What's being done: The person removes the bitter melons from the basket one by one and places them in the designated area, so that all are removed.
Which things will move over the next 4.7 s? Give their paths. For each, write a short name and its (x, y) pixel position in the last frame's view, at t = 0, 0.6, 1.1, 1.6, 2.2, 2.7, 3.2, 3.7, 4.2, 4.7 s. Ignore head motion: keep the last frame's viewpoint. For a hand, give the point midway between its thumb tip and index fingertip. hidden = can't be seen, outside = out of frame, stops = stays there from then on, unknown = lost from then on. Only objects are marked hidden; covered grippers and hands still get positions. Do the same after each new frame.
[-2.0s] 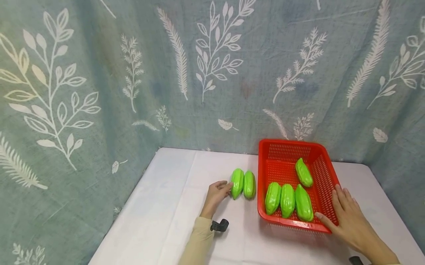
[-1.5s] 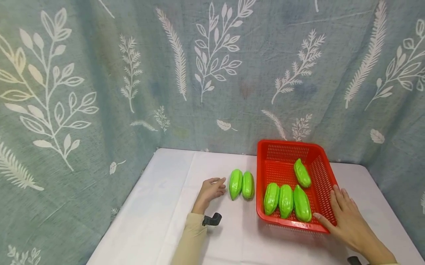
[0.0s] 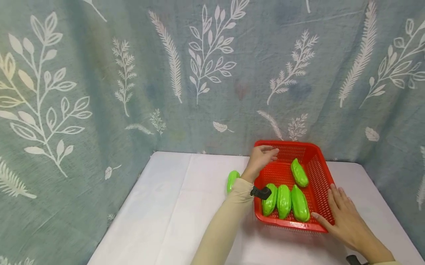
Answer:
green bitter melon: (299, 173) (299, 173) (299, 173) (299, 173) (300, 173) (299, 172) (297, 171) (295, 167) (295, 164) (286, 163)
left hand: (268, 148) (281, 162) (283, 172) (290, 177) (293, 177) unknown

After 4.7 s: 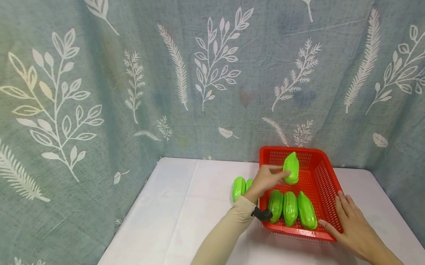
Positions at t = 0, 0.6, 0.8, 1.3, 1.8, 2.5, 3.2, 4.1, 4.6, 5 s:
green bitter melon: (291, 169) (271, 169) (265, 169) (249, 168) (235, 170) (226, 175) (223, 178) (225, 185) stops
left hand: (279, 170) (258, 172) (251, 173) (235, 172) (222, 174) (213, 178) (209, 182) (212, 188) (212, 190) (213, 191)

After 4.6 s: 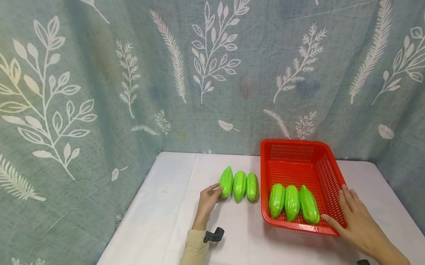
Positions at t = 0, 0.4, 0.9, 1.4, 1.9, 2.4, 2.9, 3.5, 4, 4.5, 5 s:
left hand: (213, 185) (213, 186) (214, 186) (214, 187) (214, 187) (215, 187) (215, 187) (212, 187) (203, 187) (201, 180) (218, 176)

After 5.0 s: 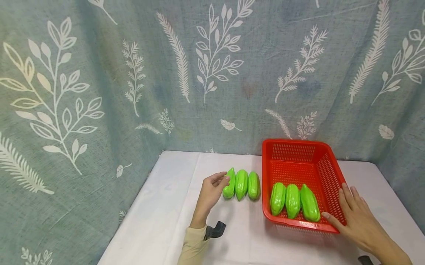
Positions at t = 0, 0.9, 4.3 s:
left hand: (221, 174) (259, 165) (276, 188)

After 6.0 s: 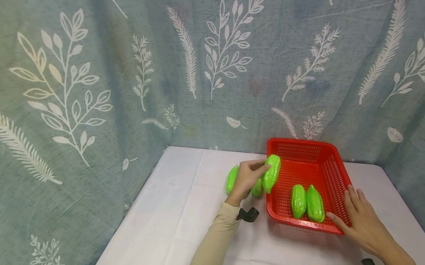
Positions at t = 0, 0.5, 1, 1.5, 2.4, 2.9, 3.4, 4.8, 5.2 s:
green bitter melon: (271, 173) (253, 168) (237, 165) (225, 165) (219, 172) (219, 174) (220, 178) stops
left hand: (261, 163) (242, 159) (226, 157) (213, 158) (207, 165) (206, 168) (208, 170) stops

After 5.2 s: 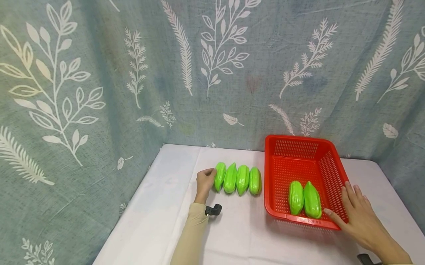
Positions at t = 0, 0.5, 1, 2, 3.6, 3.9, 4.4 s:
left hand: (207, 169) (207, 169) (202, 162) (234, 148) (281, 168) (283, 177) (284, 186)

